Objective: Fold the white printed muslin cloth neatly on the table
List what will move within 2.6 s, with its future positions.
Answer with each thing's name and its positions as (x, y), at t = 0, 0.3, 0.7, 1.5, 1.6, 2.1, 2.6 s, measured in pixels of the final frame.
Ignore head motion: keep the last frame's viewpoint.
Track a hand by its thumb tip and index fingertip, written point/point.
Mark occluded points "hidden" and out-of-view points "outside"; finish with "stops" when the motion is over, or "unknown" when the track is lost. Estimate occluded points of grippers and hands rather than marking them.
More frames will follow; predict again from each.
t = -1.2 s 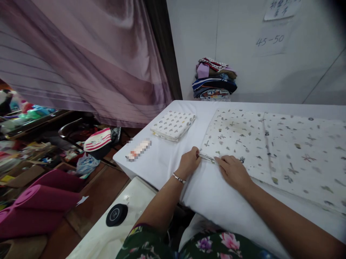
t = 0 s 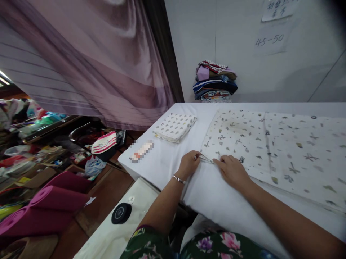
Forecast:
left hand: (198, 159)/(202, 155) (197, 160)/(201, 159) (197, 160)/(201, 158) (202, 160)/(208, 158) (204, 159)/(208, 158) (201, 159)/(205, 159) (210, 165)/(216, 161)

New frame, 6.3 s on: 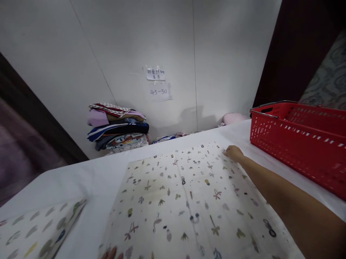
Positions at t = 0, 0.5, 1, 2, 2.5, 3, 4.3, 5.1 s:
white muslin cloth with small mixed prints: (195, 205) (195, 205) (194, 205) (192, 211) (188, 228) (187, 219) (189, 203) (194, 209)
right hand: (225, 154)/(226, 153) (224, 152)/(228, 154) (217, 156)/(217, 151) (192, 217)/(188, 196) outside outside outside (317, 232)/(310, 233)

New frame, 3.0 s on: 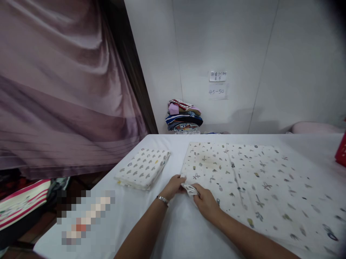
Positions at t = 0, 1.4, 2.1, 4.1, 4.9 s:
left hand: (188, 179)/(186, 180) (185, 182)/(179, 175) (187, 185)/(176, 176) unknown
right hand: (196, 195)/(188, 189) (224, 236)/(216, 218) outside outside outside

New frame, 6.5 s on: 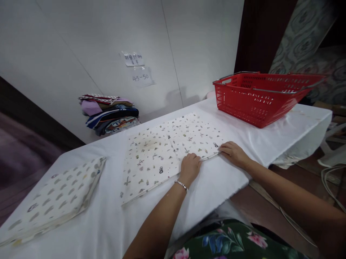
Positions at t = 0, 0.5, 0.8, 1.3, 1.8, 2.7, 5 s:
left hand: (201, 162)/(200, 161) (197, 155)/(197, 158) (198, 159)/(198, 161) (199, 161)/(200, 162) (198, 161)/(200, 162) (202, 165)/(204, 163) unknown
right hand: (221, 152)/(218, 151) (220, 147)/(216, 148) (219, 149)/(215, 150) (220, 152)/(217, 153) (220, 150)/(217, 151) (206, 147)/(203, 146) (174, 129)/(175, 126)

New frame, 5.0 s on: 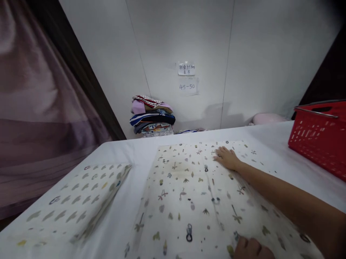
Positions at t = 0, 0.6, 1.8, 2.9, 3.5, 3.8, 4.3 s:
right hand: (215, 156)/(216, 151) (236, 152)/(237, 148) outside outside outside outside outside/(305, 254)

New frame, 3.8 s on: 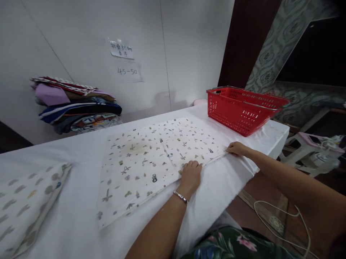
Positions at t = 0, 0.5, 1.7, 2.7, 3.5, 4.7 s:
right hand: (227, 150)/(230, 152) (213, 157)/(210, 159) (216, 159)/(214, 160) (215, 159)/(212, 160) stops

